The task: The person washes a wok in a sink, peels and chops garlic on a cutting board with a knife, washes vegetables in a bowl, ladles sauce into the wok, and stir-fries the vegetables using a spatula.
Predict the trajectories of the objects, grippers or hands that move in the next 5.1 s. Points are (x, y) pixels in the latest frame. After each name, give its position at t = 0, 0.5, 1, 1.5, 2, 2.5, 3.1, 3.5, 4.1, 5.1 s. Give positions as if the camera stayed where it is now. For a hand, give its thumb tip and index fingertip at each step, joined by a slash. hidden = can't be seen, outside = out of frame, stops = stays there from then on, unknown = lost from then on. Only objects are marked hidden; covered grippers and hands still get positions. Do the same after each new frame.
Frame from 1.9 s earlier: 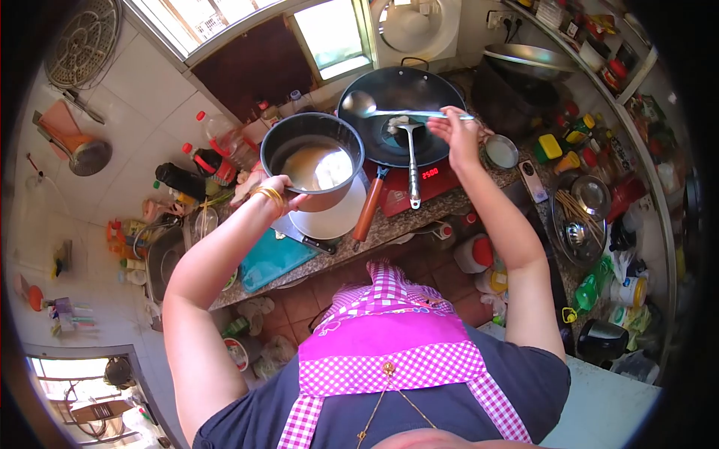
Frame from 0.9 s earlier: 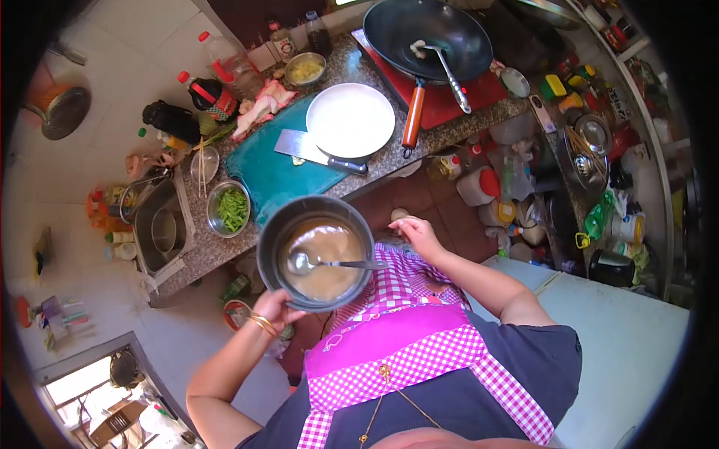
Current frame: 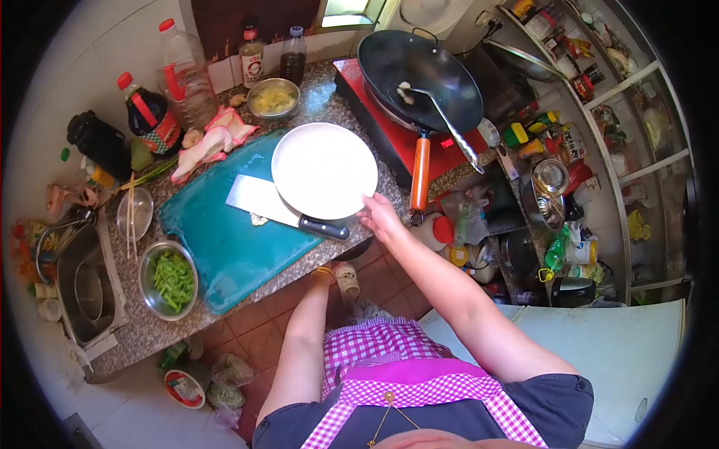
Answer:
white plate: (325, 171) (361, 210) (362, 273) hidden hidden hidden hidden hidden hidden hidden
left hand: (332, 252)/(330, 248) (330, 244)/(330, 243) (254, 376)/(256, 373) (280, 443)/(279, 439) (265, 408)/(261, 403) (254, 389)/(255, 384) (247, 338)/(244, 328) (176, 315)/(186, 309) (178, 311)/(185, 308) (198, 429)/(201, 427)
right hand: (364, 195)/(360, 194) (399, 246)/(394, 240) (395, 280)/(391, 277) (347, 220)/(350, 218) (349, 250)/(350, 251) (391, 294)/(392, 294) (414, 300)/(411, 297) (449, 322)/(447, 322) (413, 330)/(408, 331) (262, 264)/(264, 259)

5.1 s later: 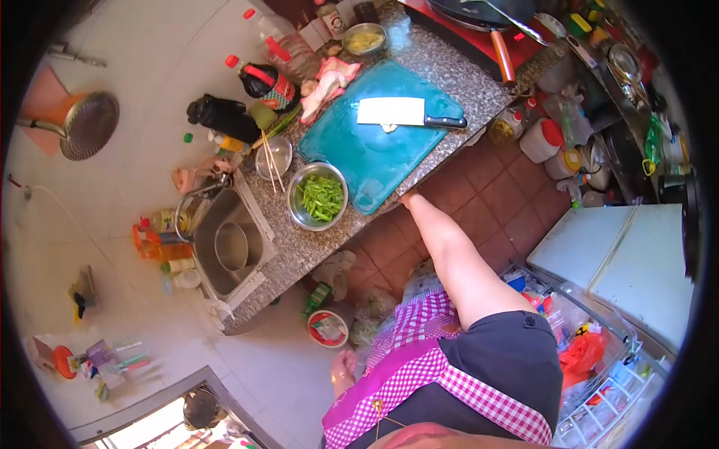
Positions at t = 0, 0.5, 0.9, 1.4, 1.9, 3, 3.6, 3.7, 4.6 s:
cleaver with black handle: (407, 113) (407, 113) (407, 113) (407, 113) (407, 113) (437, 99) (459, 132) (451, 132) (397, 87)
steel vegetable bowl: (318, 196) (318, 196) (316, 197) (317, 263) (268, 309) (293, 163) (397, 52) stops
pink basin of leafy greens: hidden (445, 214) (487, 211) (298, 194) (305, 226) (295, 213) stops
chopped green stems: (320, 198) (320, 198) (319, 199) (320, 266) (272, 308) (298, 165) (398, 60) stops
left hand: (340, 352)/(343, 350) (323, 248)/(327, 246) (310, 220)/(310, 217) (319, 275)/(312, 266) (283, 321)/(276, 317) (286, 216)/(282, 211) (366, 96)/(366, 100) (365, 100)/(365, 105) (303, 80)/(312, 68)
right hand: (398, 177)/(398, 174) (484, 235)/(481, 237) (539, 246)/(537, 249) (361, 205)/(363, 208) (349, 234)/(350, 236) (471, 122)/(463, 104) (503, 155)/(489, 145) (494, 155)/(480, 145) (453, 111)/(436, 97)

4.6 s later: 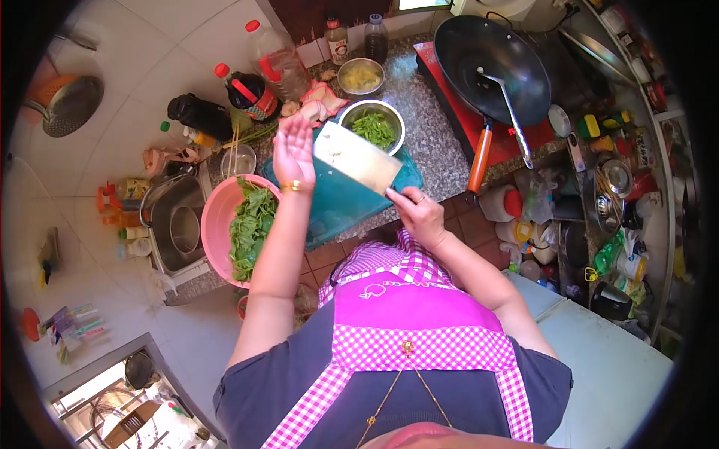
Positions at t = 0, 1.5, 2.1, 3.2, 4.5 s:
cleaver with black handle: (364, 162) (518, 121) (392, 211) (338, 169) (338, 169)
steel vegetable bowl: (372, 127) (372, 127) (372, 127) (372, 131) (427, 148)
steel spatula: (511, 114) (511, 114) (511, 114) (511, 107) (564, 118)
chopped green stems: (373, 130) (373, 130) (373, 130) (371, 134) (412, 161)
left hand: (279, 133)/(292, 120) (326, 172)/(323, 168) (470, 65)/(469, 53) (350, 144)/(346, 142) (397, 158)/(399, 151)
right hand: (403, 207)/(392, 193) (514, 174)/(521, 150) (420, 238)/(405, 224) (519, 144)/(528, 122) (411, 169)/(402, 141)

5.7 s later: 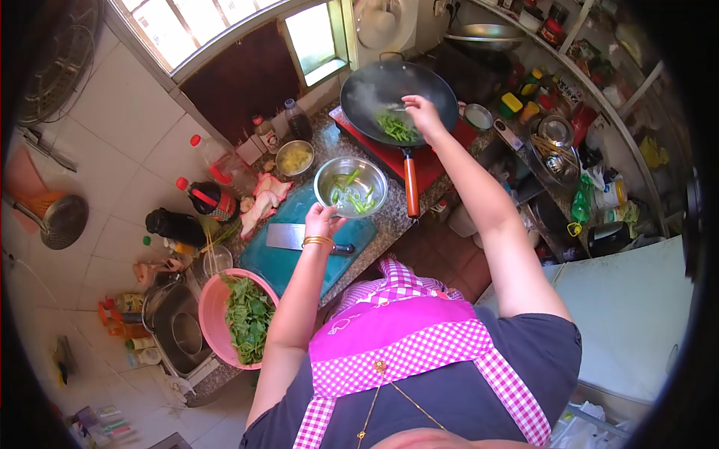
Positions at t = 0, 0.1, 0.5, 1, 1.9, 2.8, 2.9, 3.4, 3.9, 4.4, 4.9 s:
steel vegetable bowl: (351, 187) (351, 191) (345, 211) (338, 199) (344, 186) (237, 222) (210, 248) (196, 264) (188, 279) (190, 292) (192, 284)
steel spatula: (401, 108) (401, 108) (401, 108) (401, 108) (401, 108) (404, 124) (405, 127) (397, 128) (418, 120) (407, 120) (431, 123)
left hand: (335, 206)/(332, 203) (334, 211)/(331, 207) (324, 230)/(323, 224) (316, 227)/(315, 221) (327, 206)/(325, 201) (230, 250)/(227, 249) (207, 272)/(204, 274) (191, 283)/(191, 283) (186, 294)/(185, 295) (186, 310)/(188, 311) (189, 302)/(191, 305)
right hand: (403, 111)/(400, 102) (396, 125)/(390, 119) (342, 220)/(338, 208) (326, 231)/(327, 223) (357, 130)/(357, 127) (426, 139)/(426, 121) (427, 134)/(428, 119) (410, 129)/(413, 110) (467, 134)/(451, 122) (449, 139)/(435, 126) (468, 133)/(453, 128)

